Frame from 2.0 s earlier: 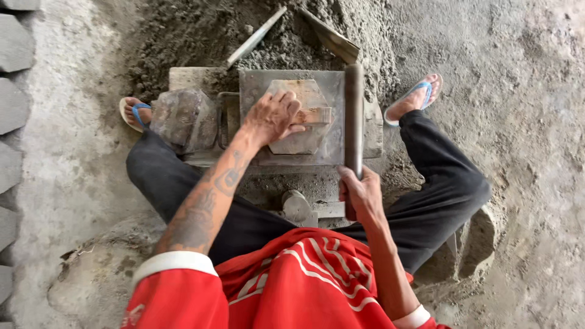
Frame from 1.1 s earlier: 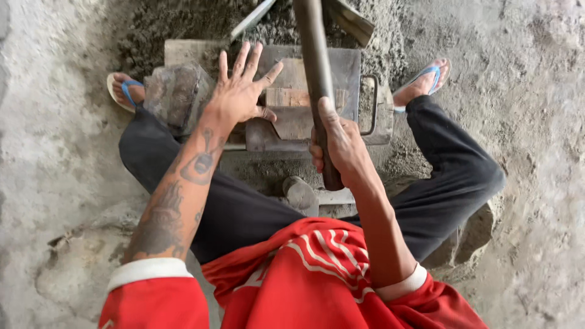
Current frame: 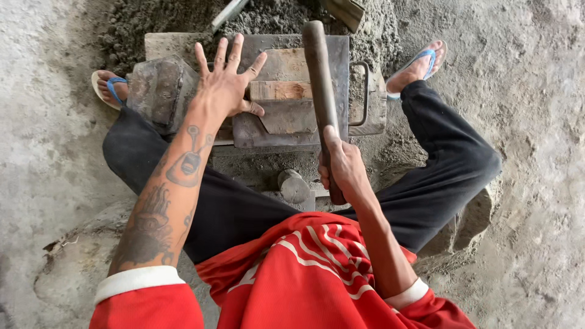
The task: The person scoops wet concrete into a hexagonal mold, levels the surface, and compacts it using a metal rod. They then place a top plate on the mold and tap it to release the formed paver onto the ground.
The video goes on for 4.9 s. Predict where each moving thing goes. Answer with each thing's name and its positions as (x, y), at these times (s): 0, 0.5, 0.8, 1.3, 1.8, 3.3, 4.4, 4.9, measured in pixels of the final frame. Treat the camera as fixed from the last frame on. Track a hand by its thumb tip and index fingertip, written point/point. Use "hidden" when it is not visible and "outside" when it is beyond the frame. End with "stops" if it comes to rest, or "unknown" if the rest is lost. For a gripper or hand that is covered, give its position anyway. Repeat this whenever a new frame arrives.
metal rod: (324, 108) (330, 175) (336, 145) (310, 115) (315, 95) (366, 112) (351, 107) (351, 107)
hexagonal wooden press plate with handle: (289, 90) (289, 90) (289, 90) (289, 90) (289, 90) (289, 90) (291, 89) (87, 146)
left hand: (267, 114)/(265, 52) (275, 118)/(272, 56) (272, 115)/(273, 53) (272, 117)/(268, 58) (276, 114)/(269, 52) (309, 110)/(290, 59) (271, 98)/(273, 83) (85, 172)/(29, 171)
right hand: (329, 128)/(323, 164) (338, 185)/(346, 222) (343, 172)/(351, 204) (313, 119)/(304, 151) (320, 138)/(320, 163) (372, 119)/(360, 151) (320, 100)/(319, 78) (123, 162)/(76, 126)

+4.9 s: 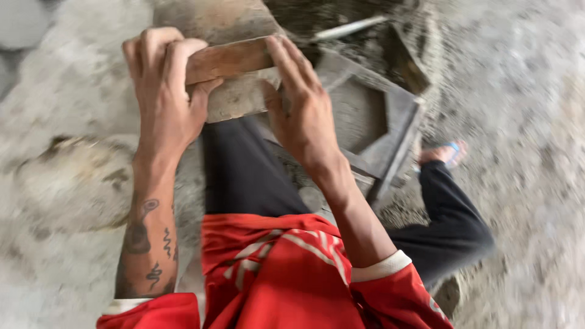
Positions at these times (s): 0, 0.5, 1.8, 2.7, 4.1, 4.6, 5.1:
hexagonal wooden press plate with handle: (229, 59) (114, 181) hidden hidden (132, 170) stops
flat rectangular metal scraper: hidden hidden (504, 323) (449, 327) (420, 64) (335, 93) (428, 129)
left hand: (223, 76)/(203, 48) (117, 191)/(94, 188) (488, 222)/(484, 221) (479, 295)/(468, 290) (346, 10)/(344, 24) (338, 5)/(341, 13) (338, 20)/(341, 29)
right hand: (266, 84)/(272, 37) (121, 188)/(113, 163) (465, 277)/(468, 268) outside/(429, 324) (437, 71)/(430, 70) (336, 106)/(338, 113) (423, 143)/(428, 161)

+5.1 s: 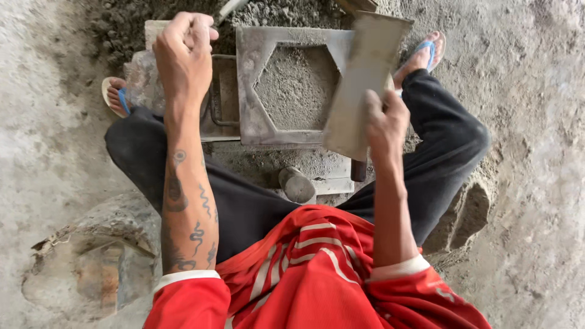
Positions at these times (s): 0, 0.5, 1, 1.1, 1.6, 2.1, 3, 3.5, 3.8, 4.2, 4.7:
flat rectangular metal scraper: (364, 87) (357, 20) (319, 67) (312, 60) (308, 65) (525, 191) (367, 221) (382, 210) (439, 217) (535, 194) (440, 98)
left hand: (200, 21)/(213, 25) (218, 23)/(228, 29) (198, 18)/(213, 25) (178, 7)/(197, 14) (180, 7)/(198, 16) (377, 95)/(378, 94) (434, 202)/(425, 197) (439, 205)/(429, 199) (473, 201)/(469, 197) (579, 138)/(578, 132) (281, 73)/(279, 42)
right hand: (370, 96)/(383, 114) (366, 36)/(361, 47) (335, 72)/(323, 80) (335, 79)/(324, 82) (322, 78)/(317, 78) (539, 184)/(535, 173) (356, 220)/(353, 221) (371, 212)/(371, 211) (421, 219)/(422, 222) (509, 204)/(510, 204) (419, 123)/(421, 117)

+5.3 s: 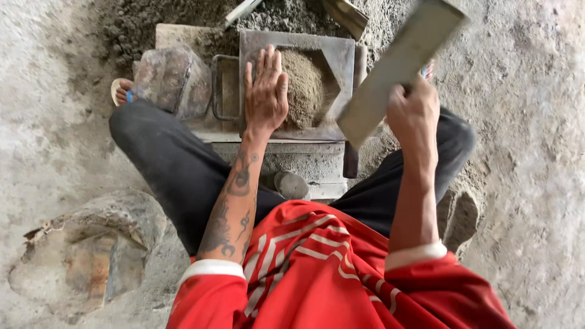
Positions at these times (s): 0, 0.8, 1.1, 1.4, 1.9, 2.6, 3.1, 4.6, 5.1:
flat rectangular metal scraper: (400, 73) (381, 69) (373, 67) (365, 65) (269, 100) (366, 76) (366, 64) (333, 80) (308, 71)
left hand: (284, 77)/(278, 50) (319, 87)/(306, 87) (315, 70)/(293, 73) (314, 59)/(299, 54) (244, 7)/outside (263, 93)/(264, 77) (275, 71)/(265, 71) (271, 33)/(269, 41) (249, 35)/(245, 45)
right hand: (400, 91)/(393, 97) (375, 69)/(379, 71) (374, 67)/(378, 70) (368, 66)/(368, 63) (274, 105)/(282, 112) (368, 68)/(366, 79) (367, 62)/(363, 68) (333, 73)/(339, 78) (317, 76)/(308, 70)

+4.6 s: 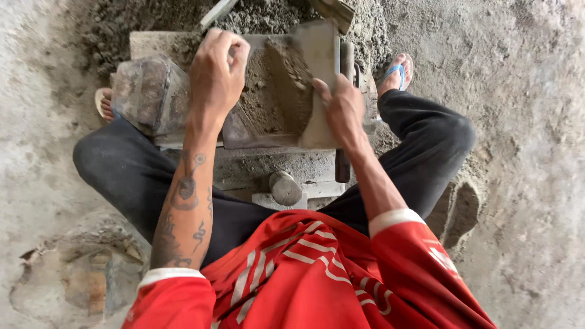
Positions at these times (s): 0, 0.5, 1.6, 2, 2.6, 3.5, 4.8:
flat rectangular metal scraper: (318, 84) (289, 77) (352, 69) (357, 74) (343, 83) (314, 67) (303, 41)
left hand: (243, 45)/(242, 54) (218, 50)/(217, 61) (267, 76)/(273, 80) (276, 82)/(279, 74) (265, 78)/(273, 75) (225, 34)/(224, 33) (221, 43)/(221, 42)
right hand: (317, 78)/(324, 81) (300, 82)/(289, 77) (363, 69)/(356, 81) (368, 71)/(370, 92) (353, 80)/(347, 89) (319, 85)/(319, 81) (333, 60)/(326, 48)

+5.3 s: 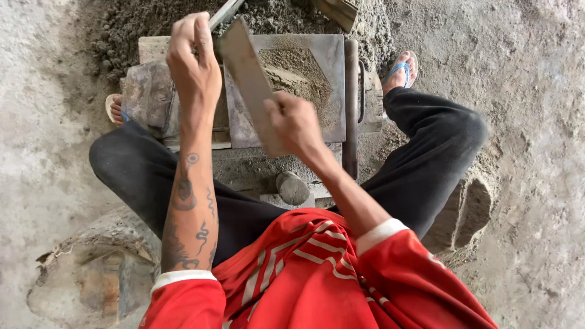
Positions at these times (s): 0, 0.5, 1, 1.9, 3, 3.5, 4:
flat rectangular metal scraper: (254, 87) (318, 90) (321, 82) (255, 93) (442, 202) stops
left hand: (199, 24)/(209, 22) (247, 60)/(250, 39) (255, 77)/(250, 45) (241, 67)/(239, 41) (426, 185)/(407, 194) (416, 187)/(414, 174) (411, 82)/(413, 59)
right hand: (269, 105)/(269, 105) (331, 104)/(334, 119) (329, 95)/(336, 114) (267, 106)/(269, 124) (446, 208)/(438, 214) (397, 204)/(394, 206) (523, 79)/(521, 74)

